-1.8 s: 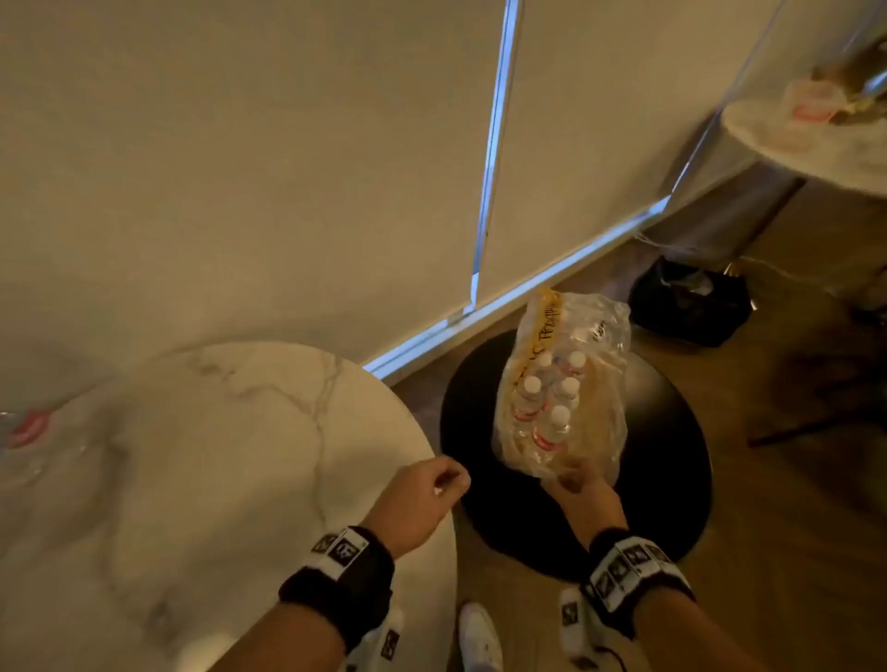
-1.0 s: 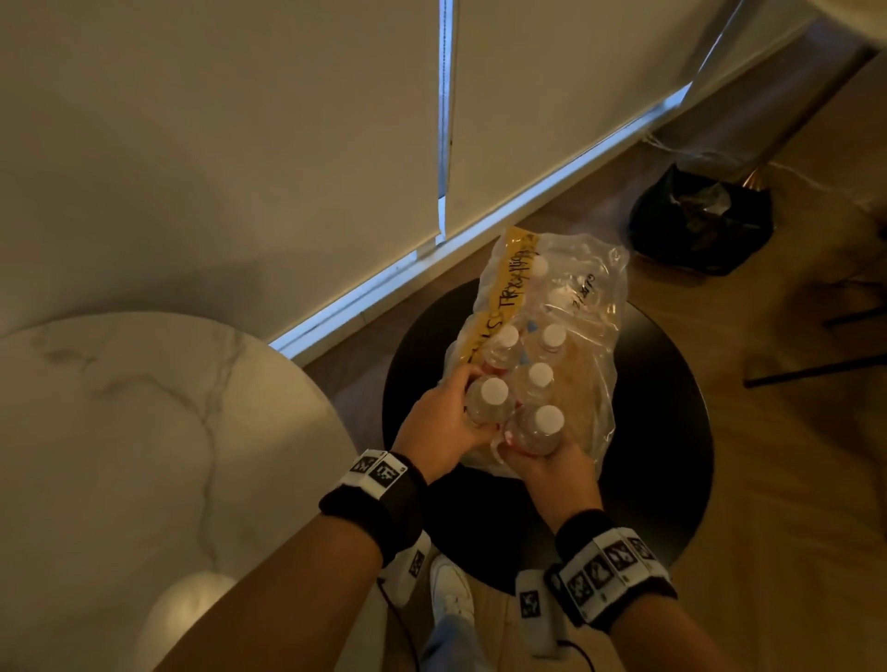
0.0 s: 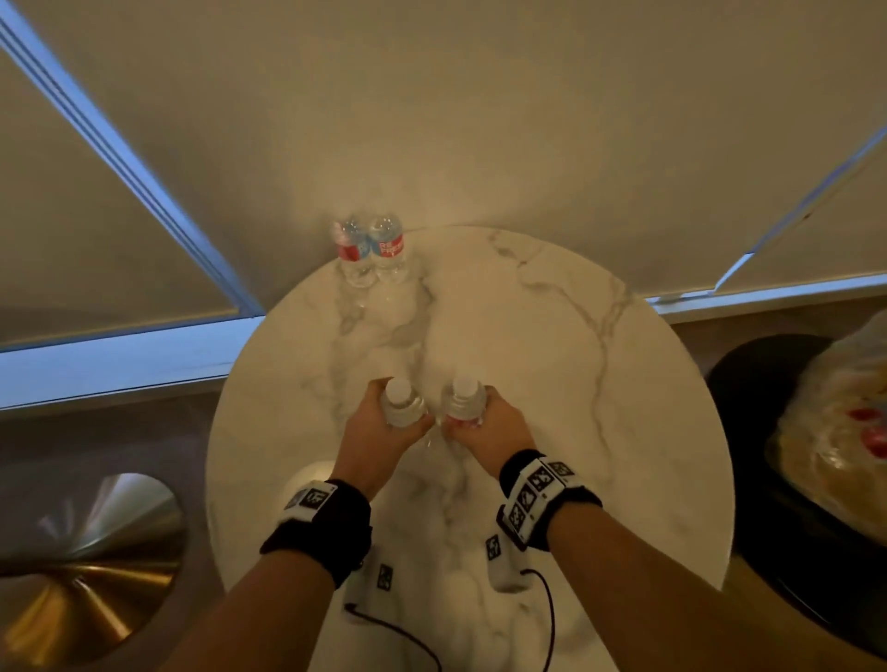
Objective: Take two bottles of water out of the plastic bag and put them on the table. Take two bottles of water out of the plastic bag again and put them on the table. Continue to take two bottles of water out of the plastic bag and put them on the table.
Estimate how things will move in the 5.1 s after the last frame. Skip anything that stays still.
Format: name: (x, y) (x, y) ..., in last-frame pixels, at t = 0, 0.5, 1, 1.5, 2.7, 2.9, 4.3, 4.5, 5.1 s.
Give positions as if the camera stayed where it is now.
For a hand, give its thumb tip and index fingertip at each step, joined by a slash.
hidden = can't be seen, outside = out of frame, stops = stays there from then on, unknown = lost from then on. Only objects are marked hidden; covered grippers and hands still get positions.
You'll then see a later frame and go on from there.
small water bottle: outside outside outside outside (460, 533) (398, 479) hidden hidden hidden
small water bottle: outside outside outside outside (528, 525) (461, 474) hidden hidden hidden
left hand: (434, 418)/(406, 390) (417, 498)/(413, 497) (823, 501)/(826, 503) outside (501, 556)/(467, 505) (436, 498)/(403, 457) outside outside outside
right hand: (439, 421)/(464, 395) (576, 483)/(587, 474) outside (871, 442)/(874, 440) (491, 560)/(514, 518) (427, 503)/(454, 463) outside outside outside

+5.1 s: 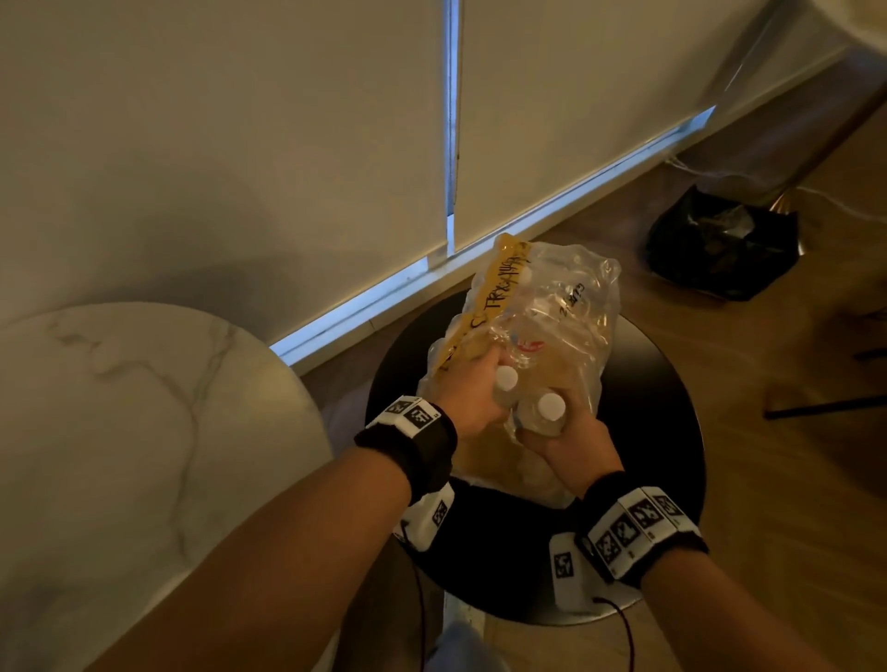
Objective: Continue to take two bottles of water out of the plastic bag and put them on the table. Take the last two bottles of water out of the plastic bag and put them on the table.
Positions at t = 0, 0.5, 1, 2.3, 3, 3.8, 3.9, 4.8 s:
small water bottle: (504, 384) outside outside hidden hidden outside stops
small water bottle: (542, 412) (303, 637) outside hidden hidden outside stops
small water bottle: hidden hidden hidden hidden (505, 340) (366, 488) (301, 562) outside
small water bottle: hidden hidden hidden hidden (556, 439) (469, 467) (406, 524) outside
left hand: (509, 414)/(512, 371) outside/(149, 671) outside (465, 441)/(471, 441) (543, 331)/(518, 334) (324, 574)/(302, 496) outside/(179, 613) outside
right hand: (520, 432)/(540, 393) outside/(260, 643) outside (505, 330)/(529, 337) (552, 428)/(557, 370) (383, 573)/(392, 492) outside/(278, 590) outside

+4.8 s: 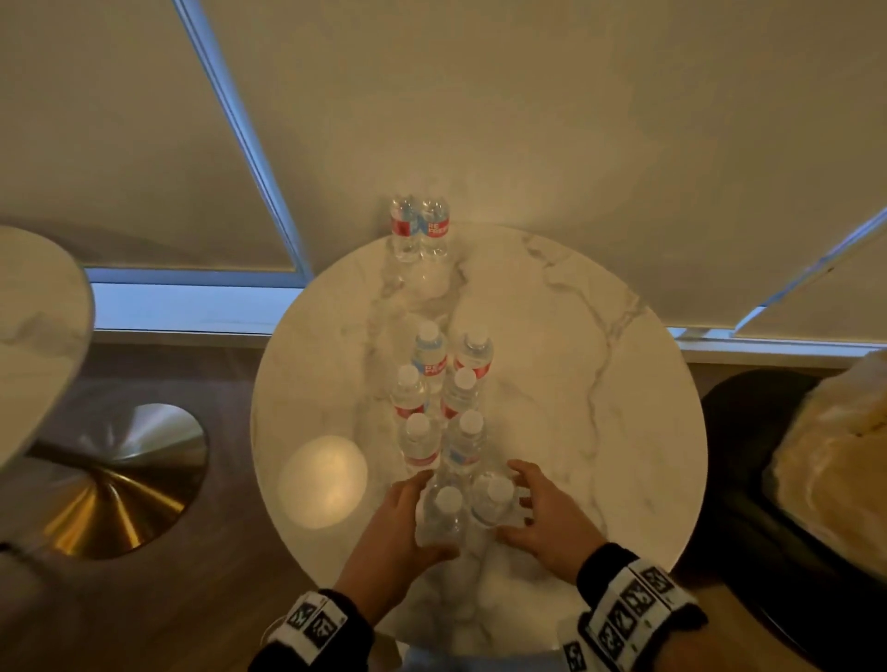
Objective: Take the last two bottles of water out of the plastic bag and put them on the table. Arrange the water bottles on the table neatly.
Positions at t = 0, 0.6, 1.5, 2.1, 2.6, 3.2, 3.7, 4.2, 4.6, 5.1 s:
small water bottle: (431, 355) (430, 357) (466, 228) (434, 209) stops
small water bottle: (473, 359) (470, 362) (494, 231) (464, 220) stops
small water bottle: (410, 395) (410, 395) hidden hidden (414, 394) (411, 284) (404, 245) (401, 238) stops
small water bottle: (460, 395) (460, 395) hidden hidden (462, 399) (448, 285) (433, 243) stops
small water bottle: (420, 443) (420, 443) (420, 443) (420, 443) (420, 443) (420, 443) (420, 443) (420, 443) (420, 443) (447, 360)
small water bottle: (466, 441) (466, 441) (466, 441) (466, 441) (466, 441) (466, 441) (466, 441) (466, 441) (466, 441) (489, 355)
small water bottle: (493, 499) (496, 523) stops
left hand: (461, 544)/(431, 469) (445, 330)/(429, 314) (469, 210)/(477, 197) (458, 211)/(464, 178) (407, 393)/(420, 368) (410, 261)/(405, 246) (405, 222)/(400, 209) (404, 231)/(388, 205) (427, 396)/(432, 378) (452, 330)/(456, 315)
right hand: (496, 536)/(508, 466) (456, 334)/(484, 327) (494, 204)/(500, 197) (495, 220)/(510, 202) (458, 396)/(449, 373) (447, 262)/(451, 252) (440, 219)/(423, 210) (451, 238)/(445, 210) (458, 405)/(453, 391) (494, 329)/(495, 321)

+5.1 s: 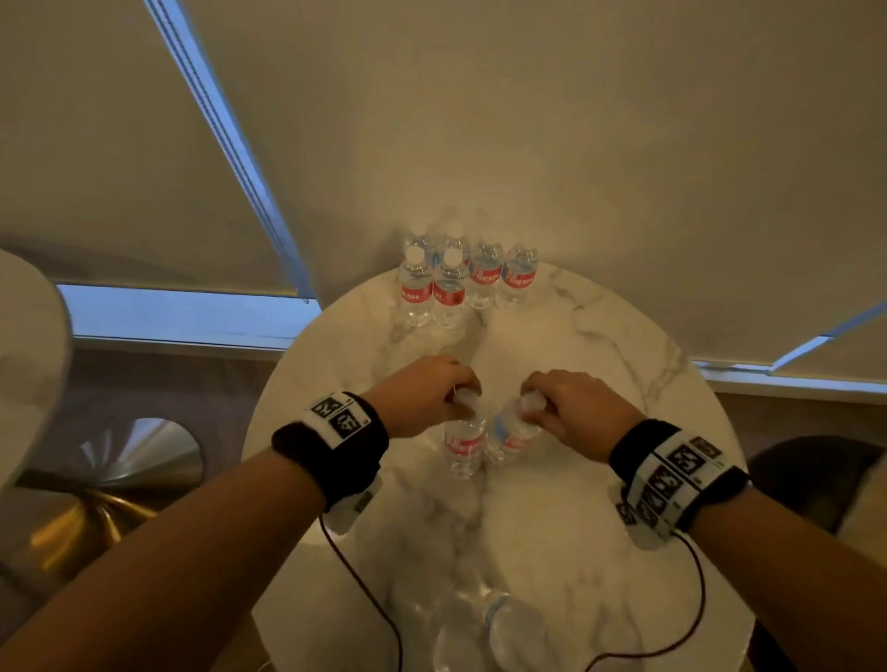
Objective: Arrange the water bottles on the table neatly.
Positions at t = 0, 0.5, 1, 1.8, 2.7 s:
small water bottle: (464, 434) (488, 305) (486, 295) stops
small water bottle: (513, 430) (524, 305) (519, 296) stops
small water bottle: (462, 637) hidden hidden (465, 655) (517, 386)
small water bottle: (518, 633) hidden hidden (501, 616) (559, 308)
left hand: (474, 415)/(478, 392) (493, 282)/(505, 269) (494, 277)/(502, 253) outside/(511, 654) (533, 380)/(539, 357)
right hand: (524, 415)/(524, 401) (525, 280)/(532, 267) (525, 291)/(540, 254) outside/(504, 627) (581, 280)/(584, 267)

